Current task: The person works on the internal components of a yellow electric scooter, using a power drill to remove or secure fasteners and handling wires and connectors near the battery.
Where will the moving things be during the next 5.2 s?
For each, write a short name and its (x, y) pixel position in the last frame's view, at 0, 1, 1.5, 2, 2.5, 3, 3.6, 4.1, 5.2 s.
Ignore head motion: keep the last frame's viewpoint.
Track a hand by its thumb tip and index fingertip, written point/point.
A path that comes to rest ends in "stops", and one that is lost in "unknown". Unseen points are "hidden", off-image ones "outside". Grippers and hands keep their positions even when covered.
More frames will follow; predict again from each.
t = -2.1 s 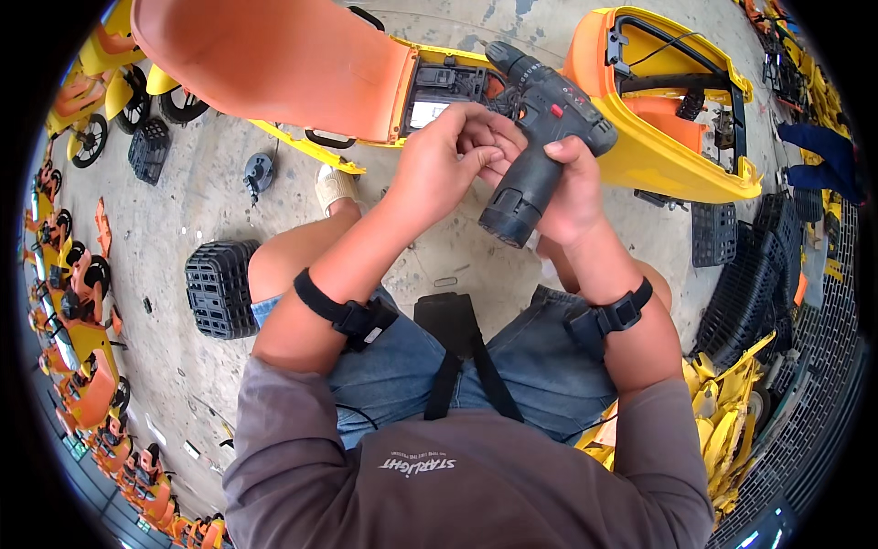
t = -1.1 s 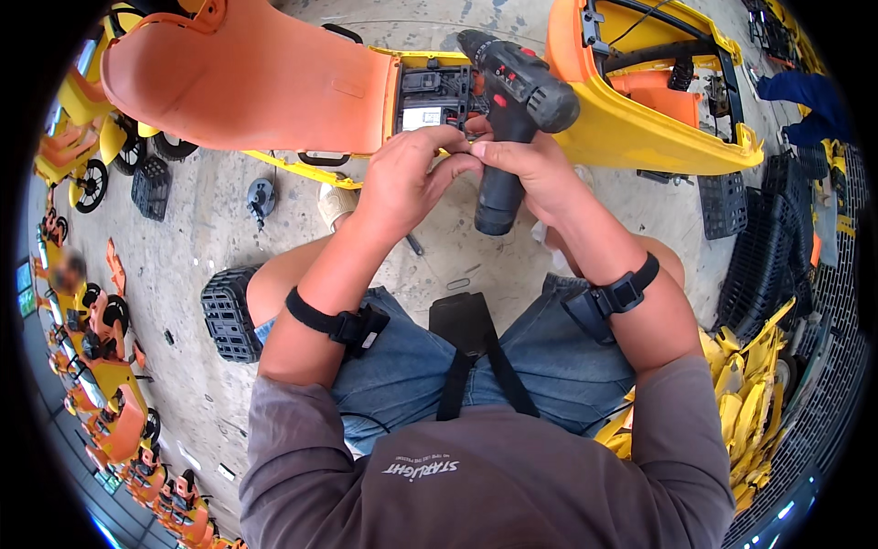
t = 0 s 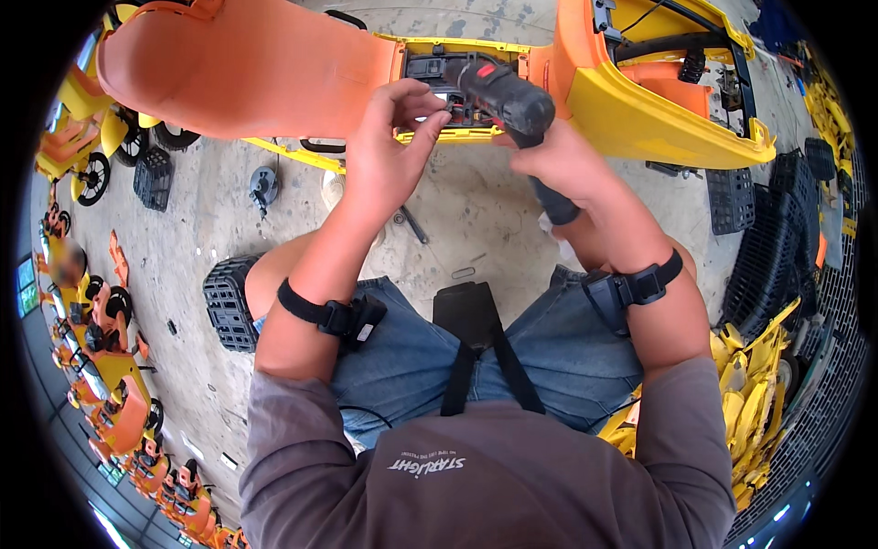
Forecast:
black cordless drill: (513, 107) (524, 137) (623, 93) (567, 98) (572, 91) (617, 118) (607, 109) (552, 114) (553, 121)
small metal screw: (449, 106) (498, 172) (441, 118) hidden hidden hidden hidden (416, 96) (418, 103)
left hand: (442, 118)/(422, 89) (491, 182)/(495, 173) (434, 128)/(438, 113) (407, 92)/(410, 84) (400, 83)/(406, 82) (347, 135)/(353, 124) (379, 120)/(383, 116) (393, 92)/(412, 95) (400, 93)/(416, 102)
right hand: (508, 161)/(506, 136) (502, 164)/(503, 161) (579, 97)/(575, 55) (554, 141)/(542, 113) (556, 130)/(549, 106) (601, 154)/(603, 114) (592, 145)/(593, 106) (561, 163)/(531, 118) (565, 167)/(534, 128)

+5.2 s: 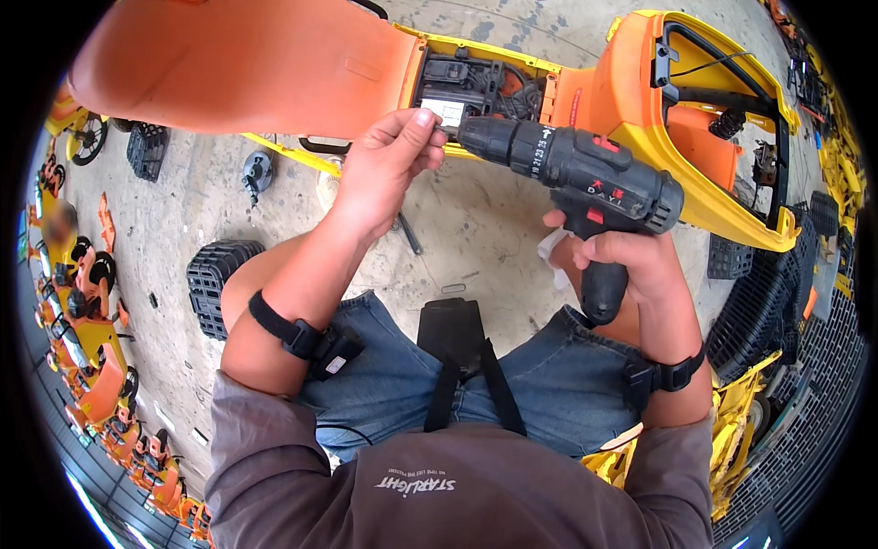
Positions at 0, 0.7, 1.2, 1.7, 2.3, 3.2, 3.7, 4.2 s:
black cordless drill: (593, 185) (661, 178) (630, 196) (580, 213) (559, 206) (575, 164) (568, 160) (568, 157)
small metal screw: (442, 128) (508, 87) (545, 146) (549, 179) hidden hidden hidden hidden
left hand: (424, 113)/(440, 125) (478, 78)/(494, 90) (533, 140)/(546, 141) (543, 177)/(555, 180) (540, 168)/(551, 172) (534, 164)/(541, 179) stops
right hand: (596, 244)/(569, 185) (670, 232)/(628, 167) (618, 231)/(611, 207) (583, 238)/(585, 214) (574, 229)/(574, 192) (560, 186)/(563, 186) (555, 180)/(558, 186) (557, 176)/(559, 184)

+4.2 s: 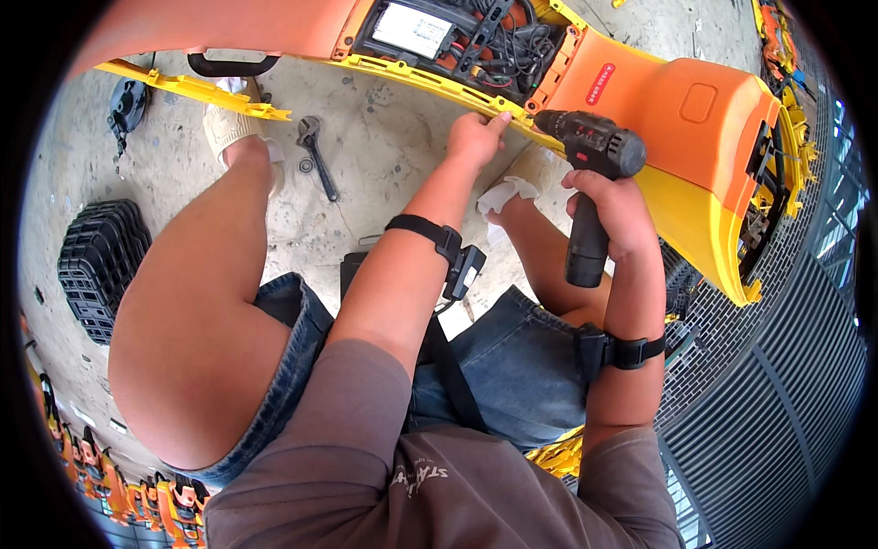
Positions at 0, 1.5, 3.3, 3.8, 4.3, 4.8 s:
black cordless drill: (594, 154) (599, 154) (584, 157) (544, 171) (590, 156) (581, 145)
right hand: (575, 173)/(570, 177) (580, 179)/(575, 164) (563, 187)/(562, 179) (543, 202)/(544, 171) (574, 188)/(571, 170) (571, 183)/(570, 162)

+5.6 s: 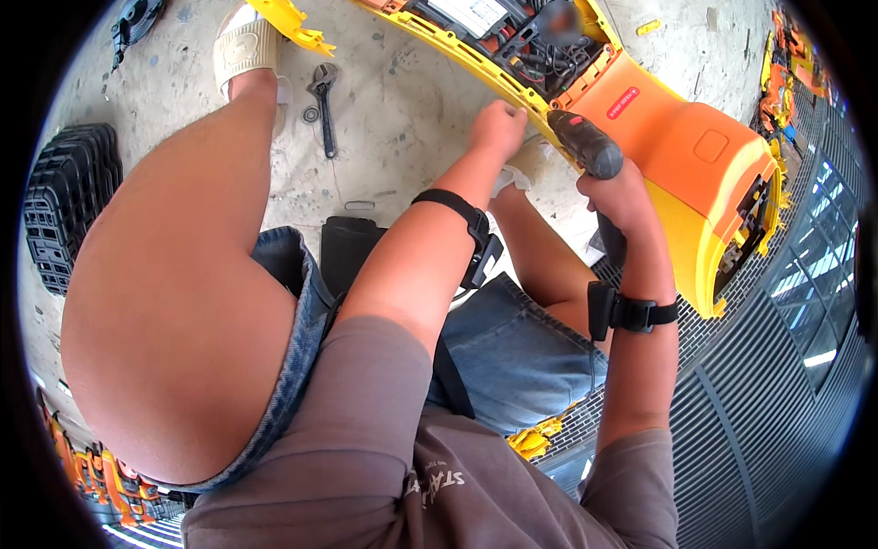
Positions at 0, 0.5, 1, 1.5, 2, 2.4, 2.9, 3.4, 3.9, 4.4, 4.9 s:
black cordless drill: (587, 148) (585, 149) (611, 226) (501, 279) (549, 274) (546, 266) (539, 249) (522, 238) (508, 229) (518, 229) (518, 231)
left hand: (522, 111)/(512, 119) (516, 120)/(509, 124) (507, 120)/(506, 111) (528, 94)/(529, 75) (525, 81)/(516, 65) (517, 79)/(516, 63) (619, 78)/(604, 66) unknown
right hand: (585, 184)/(585, 166) (594, 186)/(592, 160) (593, 255)/(595, 222) (525, 299)/(520, 283) (535, 306)/(524, 276) (531, 298)/(519, 266) (532, 269)/(520, 246) (538, 267)/(528, 243) (532, 260)/(522, 241) (549, 260)/(540, 238) (548, 261)/(546, 238)

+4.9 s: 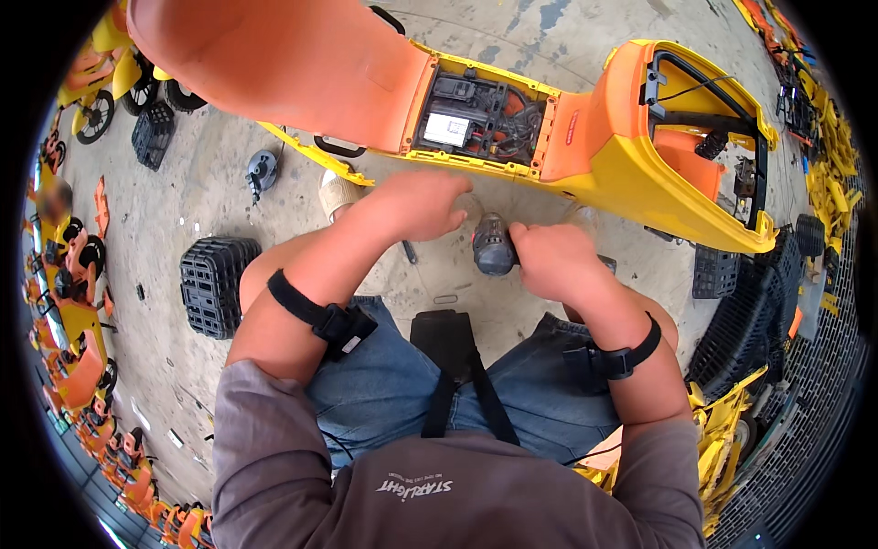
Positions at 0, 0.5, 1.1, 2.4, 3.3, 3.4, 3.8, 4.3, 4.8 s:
black cordless drill: (495, 244) (492, 222) (498, 232) (529, 199) (525, 198) (526, 197) (529, 198) stops
left hand: (458, 214)/(463, 187) (453, 229)/(479, 190) (479, 230)/(492, 171) (461, 87)/(456, 86) (449, 61)/(449, 72) (448, 62)/(450, 73) (448, 62)/(449, 80) (435, 74)/(419, 53) (425, 79)/(414, 55)
right hand: (533, 261)/(527, 246) (511, 248)/(516, 231) (480, 231)/(490, 227) (514, 195)/(512, 200) (512, 206)/(513, 215) (513, 205)/(514, 214) (519, 204)/(518, 212) (524, 208)/(520, 213) (520, 212)/(518, 211)

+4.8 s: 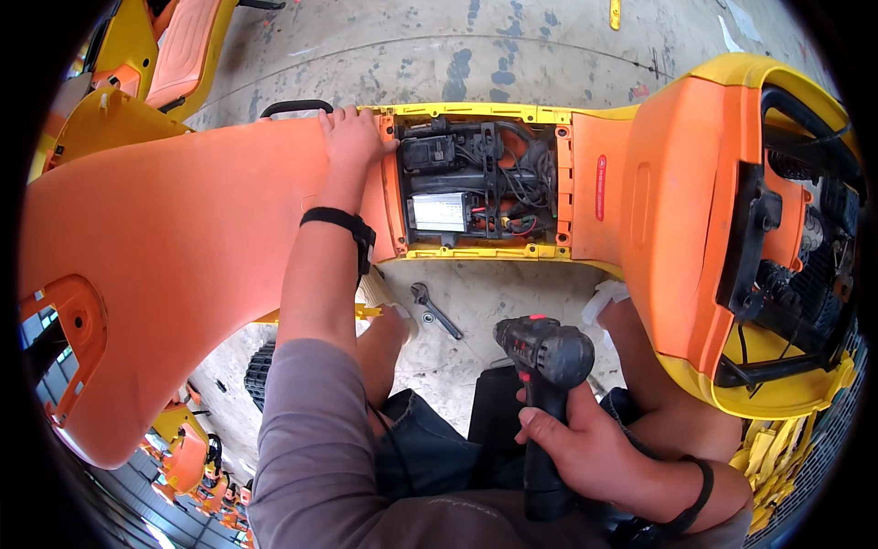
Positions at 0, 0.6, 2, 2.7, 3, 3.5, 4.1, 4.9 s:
black cordless drill: (547, 373) (546, 371) (547, 363) (550, 354) (552, 349) (553, 352) stops
left hand: (392, 142)/(365, 116) (420, 118)/(426, 102) (435, 107)/(437, 97) (461, 122)/(436, 100) stops
right hand: (525, 417)/(531, 386) (525, 412)/(532, 384) (531, 393)/(535, 375) (536, 385)/(541, 368) (537, 378)/(543, 364) (540, 389)/(545, 364) (544, 379)/(548, 364) (547, 387)/(549, 369)

